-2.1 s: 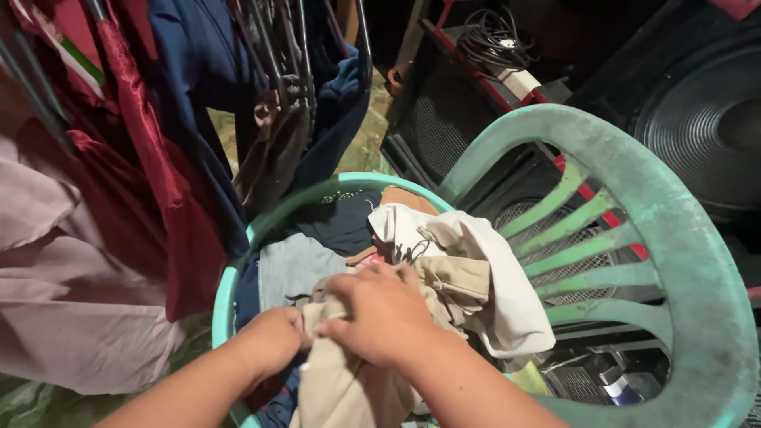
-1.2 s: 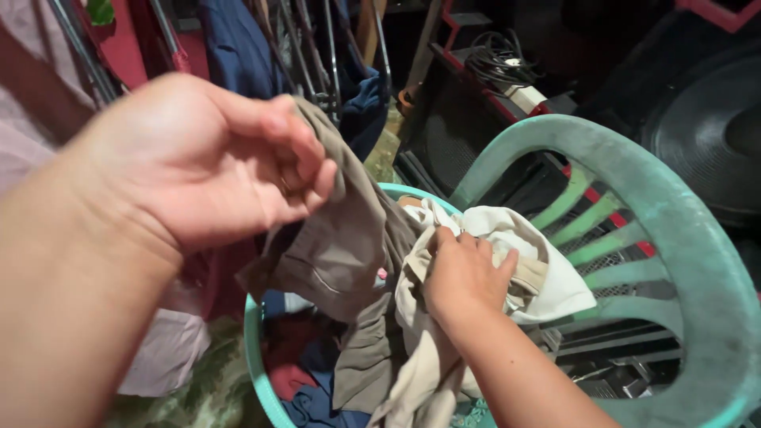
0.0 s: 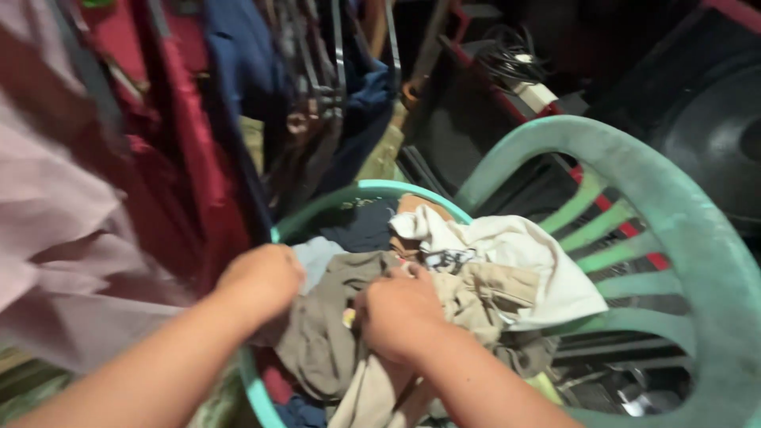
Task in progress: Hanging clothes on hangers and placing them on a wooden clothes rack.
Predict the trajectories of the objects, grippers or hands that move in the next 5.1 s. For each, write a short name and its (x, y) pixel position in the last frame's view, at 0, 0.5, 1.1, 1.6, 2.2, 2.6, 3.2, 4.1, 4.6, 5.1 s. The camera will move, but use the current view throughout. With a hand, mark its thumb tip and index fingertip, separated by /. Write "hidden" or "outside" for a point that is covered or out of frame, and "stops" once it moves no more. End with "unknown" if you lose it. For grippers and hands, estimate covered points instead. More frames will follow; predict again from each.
light grey shorts: (314, 258) (314, 258) (314, 258) (340, 243) (390, 215) (383, 169) (261, 173) (378, 230) (173, 259) outside
olive-brown garment: (327, 321) (342, 333) (342, 333) (334, 303) (345, 338) (331, 325) stops
beige drawstring trousers: (440, 327) (486, 336) stops
left hand: (301, 276)/(299, 277) (284, 331)/(306, 274) (290, 313)/(300, 304) (351, 242)/(361, 239) (383, 102)/(393, 75) (376, 23)/outside (346, 151)/(369, 163) (269, 180)/(291, 195) outside/(84, 221) unknown
right hand: (370, 322)/(359, 323) (381, 332)/(370, 324) (376, 336)/(364, 327) (364, 269)/(365, 244) (388, 322)/(411, 322) (413, 246)/(420, 236) (239, 243)/(228, 194) (343, 212)/(301, 225) (218, 202)/(184, 214) outside

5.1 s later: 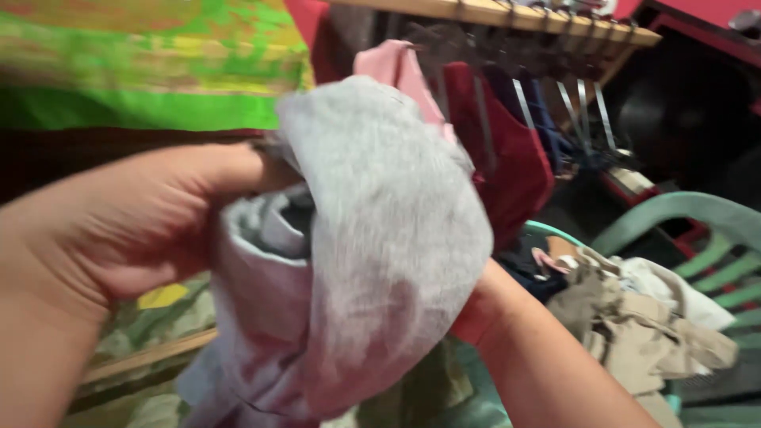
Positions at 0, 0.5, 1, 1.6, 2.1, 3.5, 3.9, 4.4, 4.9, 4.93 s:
light grey shorts: (351, 244) (223, 261) (196, 204) (149, 268) (189, 239) (160, 268) (161, 290) (129, 299) (87, 262) (88, 260)
left hand: (296, 164)/(341, 181) (228, 242)/(259, 201) outside/(42, 79) (50, 102)/(91, 102) outside/(14, 130) (20, 160)/(62, 159) (125, 210)/(146, 165) outside outside outside
right hand: (409, 233)/(378, 238) (285, 184)/(247, 203) (341, 214)/(326, 209) (219, 288)/(247, 208) (274, 207)/(276, 184) (291, 192)/(278, 182) (167, 254)/(155, 253) (114, 253)/(112, 249) (97, 186)/(97, 187) (100, 184)/(100, 186)

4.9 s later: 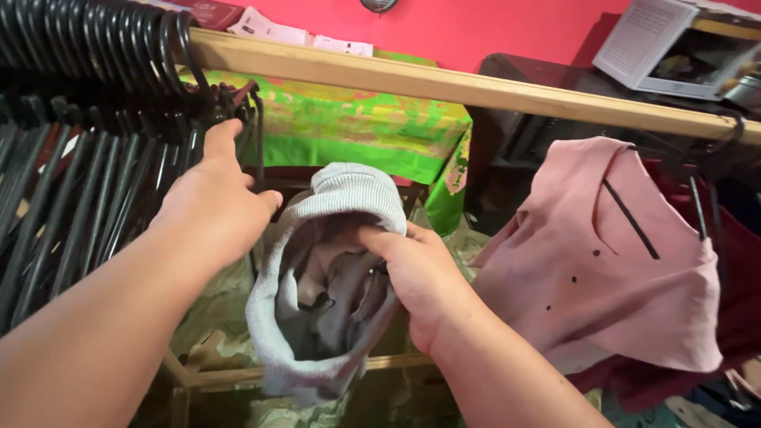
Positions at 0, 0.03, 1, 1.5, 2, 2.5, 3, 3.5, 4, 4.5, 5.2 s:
light grey shorts: (327, 285) (327, 284) (409, 304) (398, 306) (462, 270) (403, 284) (413, 331) (435, 343) (430, 295) (460, 281) (495, 281)
black plastic hanger: (232, 131) (236, 129) (369, 252) (331, 209) (373, 271) (273, 253) (348, 233) (422, 214) (401, 196) (356, 170) (402, 241)
left hand: (270, 200)/(228, 134) (269, 197)/(239, 141) (398, 294)/(383, 273) (357, 232)/(362, 222) (410, 307)/(404, 309) (290, 200)/(293, 209) (369, 270)/(350, 208) (397, 241)/(420, 243) (368, 180)/(372, 187) (340, 186)/(348, 183) (382, 256)/(396, 248)
right hand: (362, 229)/(350, 227) (363, 227)/(352, 226) (471, 247)/(451, 235) (454, 268)/(416, 263) (581, 176)/(510, 174) (534, 273)/(520, 257) (481, 262)/(456, 263) (482, 243)/(450, 267) (470, 224)/(450, 226) (527, 219)/(509, 210) (584, 202)/(569, 195)

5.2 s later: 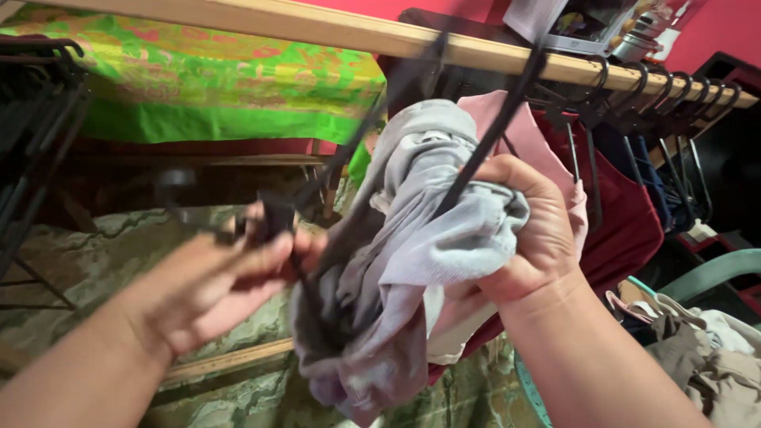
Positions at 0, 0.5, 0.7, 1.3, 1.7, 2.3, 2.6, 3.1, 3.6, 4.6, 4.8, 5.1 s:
light grey shorts: (398, 256) (349, 299) (359, 291) (354, 296) (296, 329) (318, 278) (337, 293) (352, 269) (324, 231) (301, 281) (307, 271) (307, 256)
black plastic hanger: (303, 220) (277, 303) (311, 295) (312, 303) (300, 253) (310, 182) (312, 224) (308, 203) (361, 135) (329, 183) (363, 149) (383, 149)
left hand: (280, 239)/(297, 228) (257, 313)/(249, 294) (278, 304)/(270, 305) (267, 309)/(270, 307) (281, 275)/(273, 263) (301, 203)/(295, 209) (297, 241)/(293, 227) (313, 234)/(318, 207) (350, 168)/(356, 149) (158, 112)/(180, 120) (137, 218)/(172, 187) (167, 208)/(180, 206)
right hand: (479, 167)/(466, 160) (443, 235)/(428, 201) (442, 215)/(437, 176) (450, 221)/(452, 178) (378, 245)/(390, 181) (403, 204)/(404, 198) (464, 213)/(456, 220) (408, 152)/(384, 136) (362, 245)/(358, 205) (408, 251)/(399, 236) (431, 238)/(425, 215) (442, 206)/(449, 181)

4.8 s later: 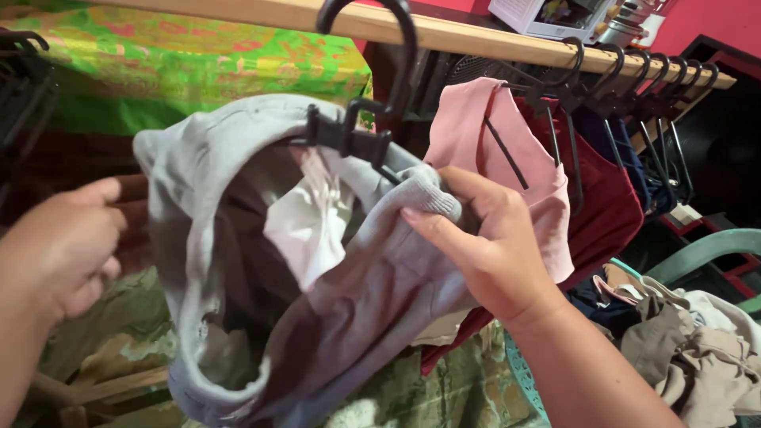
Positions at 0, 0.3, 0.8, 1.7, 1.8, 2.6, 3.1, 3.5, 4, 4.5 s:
light grey shorts: (297, 262) (297, 248) (293, 245) (319, 275) (316, 268) (301, 241) (311, 278) (327, 250) (323, 265) (303, 294)
black plastic hanger: (347, 140) (368, 140) (374, 166) (371, 178) (337, 166) (294, 114) (253, 172) (258, 205) (256, 169) (263, 234)
left hand: (127, 216)/(162, 185) (157, 206)/(170, 204) (111, 231)/(130, 209) (341, 182)/(342, 200) (334, 184)/(324, 188) (298, 124)/(312, 152) (242, 192)/(211, 174) (245, 212)/(221, 187) (248, 186)/(236, 162) (255, 250)/(249, 228)
right hand: (415, 223)/(408, 201) (425, 193)/(431, 168) (435, 196)/(424, 196) (423, 159)/(434, 155) (420, 166)/(445, 137) (363, 192)/(305, 207) (427, 232)/(417, 181) (425, 215)/(454, 177) (418, 208)/(446, 192) (435, 240)/(436, 208)

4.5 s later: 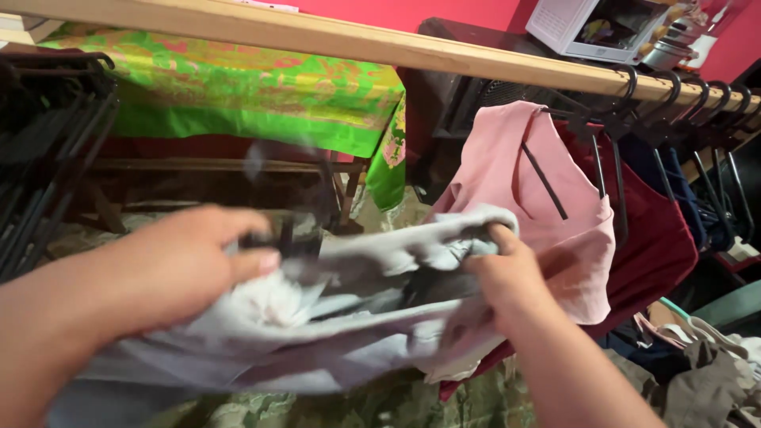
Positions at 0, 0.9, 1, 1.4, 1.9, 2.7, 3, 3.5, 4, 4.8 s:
light grey shorts: (327, 309) (270, 267) (281, 267) (306, 269) (292, 289) (325, 269) (290, 276) (284, 296) (279, 295) (306, 300)
black plastic hanger: (291, 247) (366, 193) (402, 171) (409, 161) (394, 171) (412, 168) (396, 134) (339, 164) (288, 135) (340, 171)
left hand: (283, 264)/(278, 240) (205, 173)/(166, 154) (158, 174)/(117, 156) (141, 191)/(118, 145) (132, 210)/(136, 184) (261, 210)/(245, 147) (239, 162)/(217, 149) (263, 197)/(249, 158) (230, 170)/(214, 150) (289, 195)/(276, 211)
right hand: (464, 260)/(466, 227) (416, 220)/(417, 229) (439, 208)/(440, 222) (453, 193)/(452, 205) (439, 211)/(437, 228) (461, 197)/(463, 213) (458, 209)/(466, 196) (474, 226)/(467, 209) (489, 231)/(479, 222) (505, 219)/(514, 216)

